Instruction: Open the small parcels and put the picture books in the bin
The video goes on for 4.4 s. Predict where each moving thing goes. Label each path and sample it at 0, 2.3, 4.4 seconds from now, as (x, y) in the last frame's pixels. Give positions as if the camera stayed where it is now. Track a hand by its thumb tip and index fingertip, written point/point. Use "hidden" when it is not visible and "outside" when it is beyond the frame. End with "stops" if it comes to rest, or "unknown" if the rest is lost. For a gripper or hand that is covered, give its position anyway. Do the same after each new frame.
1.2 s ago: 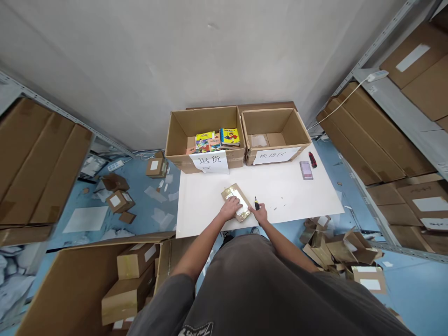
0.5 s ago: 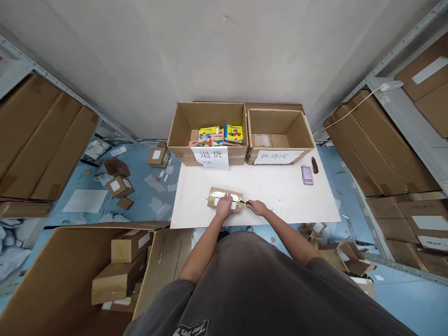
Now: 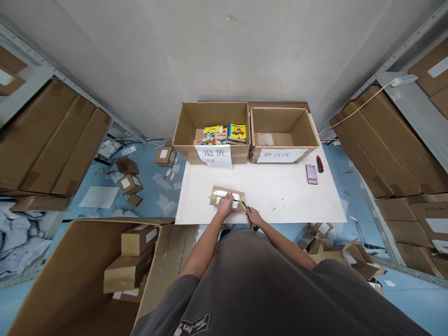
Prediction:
small taped cardboard parcel: (227, 198) (236, 201) (235, 193)
black and yellow utility knife: (249, 210) (257, 200) (238, 184)
left hand: (233, 211)/(234, 197) (234, 204)/(225, 194) (235, 204)/(231, 183)
right hand: (244, 209)/(246, 215) (249, 198)/(251, 198) (235, 186)/(237, 183)

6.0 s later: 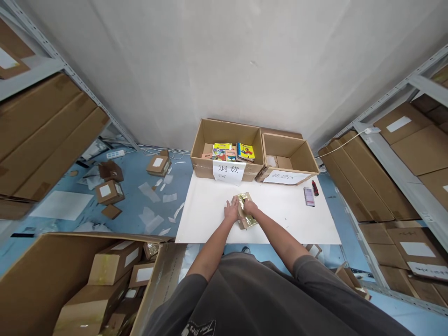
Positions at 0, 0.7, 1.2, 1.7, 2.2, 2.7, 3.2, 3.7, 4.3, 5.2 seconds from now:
small taped cardboard parcel: (244, 210) (245, 210) (247, 210) (245, 209) (241, 218) stops
black and yellow utility knife: (244, 203) (252, 219) (260, 230) (262, 225) (261, 215) (265, 228) stops
left hand: (245, 221)/(239, 199) (243, 222)/(239, 199) (243, 221)/(239, 200) (242, 223)/(250, 217) (246, 228)/(250, 222) (247, 233)/(250, 221) (247, 233)/(250, 220) (247, 233)/(250, 215) (245, 233)/(248, 220) (246, 235)/(249, 222)
right hand: (241, 212)/(243, 201) (250, 226)/(251, 220) (258, 236)/(257, 232) (255, 218)/(262, 221) (255, 217)/(259, 213) (263, 229)/(262, 230) (261, 231)/(260, 232) (262, 227)/(261, 227) (260, 230)/(259, 233) (258, 228)/(258, 232)

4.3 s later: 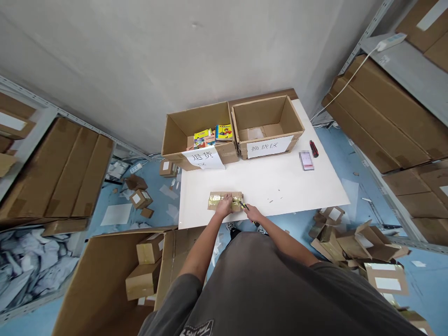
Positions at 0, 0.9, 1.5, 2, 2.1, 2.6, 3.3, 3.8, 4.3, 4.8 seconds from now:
black and yellow utility knife: (246, 209) (246, 206) (248, 212) (249, 208) (248, 207) (243, 208) (246, 209) (247, 212) (248, 207) (275, 210)
left hand: (232, 213)/(233, 201) (233, 215)/(234, 202) (232, 214)/(234, 199) (234, 203)/(230, 188) (233, 202)/(231, 189) (231, 201)/(231, 192) stops
right hand: (243, 209)/(244, 211) (240, 207)/(243, 210) (243, 213)/(245, 217) (250, 205)/(247, 211) (247, 206)/(246, 210) (240, 208)/(244, 206) (243, 210)/(248, 210) (245, 213)/(249, 213) (246, 209)/(250, 209) (272, 210)/(276, 210)

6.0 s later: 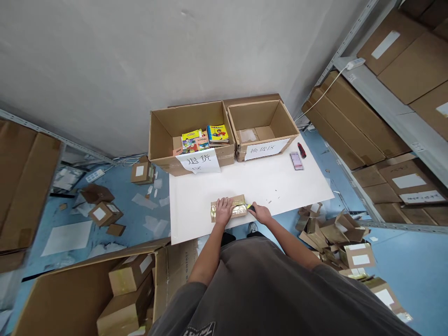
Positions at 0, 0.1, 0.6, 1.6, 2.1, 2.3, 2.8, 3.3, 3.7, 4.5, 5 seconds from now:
small taped cardboard parcel: (229, 208) (228, 206) (227, 207) (229, 208) (230, 207) (228, 203) (227, 200) (219, 205) stops
black and yellow utility knife: (252, 208) (252, 207) (249, 207) (253, 207) (248, 208) (239, 188) (246, 206) (241, 193) (243, 203) (248, 206) (244, 208)
left hand: (233, 205)/(233, 198) (233, 205)/(232, 198) (235, 202)/(237, 195) (236, 202)/(236, 197) (228, 207)/(222, 197) (226, 211)/(219, 201) (225, 210)/(234, 205) (229, 214)/(230, 204) (230, 214)/(230, 203) (229, 206)/(227, 199) (227, 201)/(225, 192)
right hand: (248, 209)/(252, 207) (248, 210)/(252, 207) (246, 209)/(250, 206) (251, 208)/(255, 207) (240, 203)/(246, 203) (232, 189)/(239, 187) (239, 206)/(246, 203) (236, 195)/(240, 195) (240, 204)/(244, 208) (243, 203)/(246, 210) (242, 210)/(240, 205)

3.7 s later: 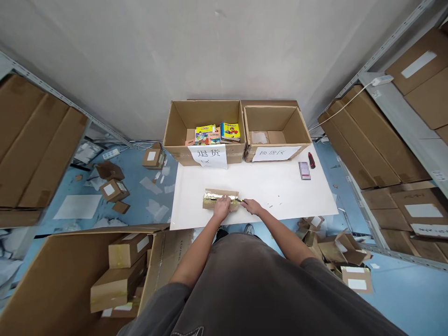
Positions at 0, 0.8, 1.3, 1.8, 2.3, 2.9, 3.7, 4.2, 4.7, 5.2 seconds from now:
small taped cardboard parcel: (221, 200) (221, 200) (221, 199) (222, 199) (221, 200) (219, 198) (217, 197) (210, 194) stops
black and yellow utility knife: (244, 203) (248, 207) (244, 208) (241, 207) (244, 203) (265, 202) (269, 202) stops
left hand: (229, 211)/(231, 201) (230, 203)/(229, 196) (229, 198)/(228, 189) (229, 196)/(228, 190) (228, 197)/(228, 191) (225, 196)/(222, 188) (221, 196)/(218, 189) (200, 198)/(199, 190) (194, 198)/(196, 190) (207, 206)/(205, 193)
right hand: (241, 203)/(244, 207) (244, 203)/(246, 210) (242, 209)/(241, 204) (238, 207)/(240, 204) (244, 204)/(246, 201) (265, 196)/(264, 200) (227, 199)/(232, 192) (212, 189)/(217, 181) (222, 193)/(224, 195) (222, 193)/(226, 197)

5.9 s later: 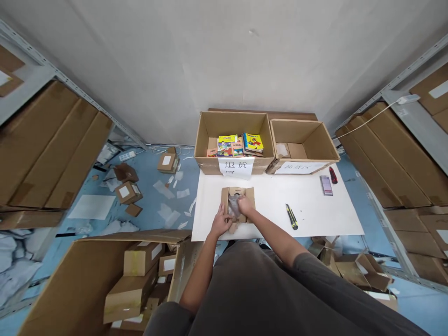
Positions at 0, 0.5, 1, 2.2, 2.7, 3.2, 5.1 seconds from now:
small taped cardboard parcel: (237, 206) (236, 206) (237, 206) (244, 205) (224, 203) (216, 204) (214, 204)
white translucent wrapping: (235, 205) (236, 202) (238, 199) (243, 199) (241, 193) (256, 203) (243, 199)
small pink picture book: hidden hidden hidden hidden (240, 207) hidden (263, 207)
left hand: (233, 221)/(232, 221) (239, 227)/(231, 212) (240, 225)/(233, 216) (241, 222)/(236, 221) (224, 221)/(219, 222) (220, 220)/(212, 214) (259, 210)/(256, 206)
right hand: (238, 204)/(234, 203) (241, 201)/(237, 192) (239, 208)/(236, 195) (243, 218)/(238, 199) (244, 215)/(239, 193) (263, 223)/(259, 206) (268, 210)/(267, 206)

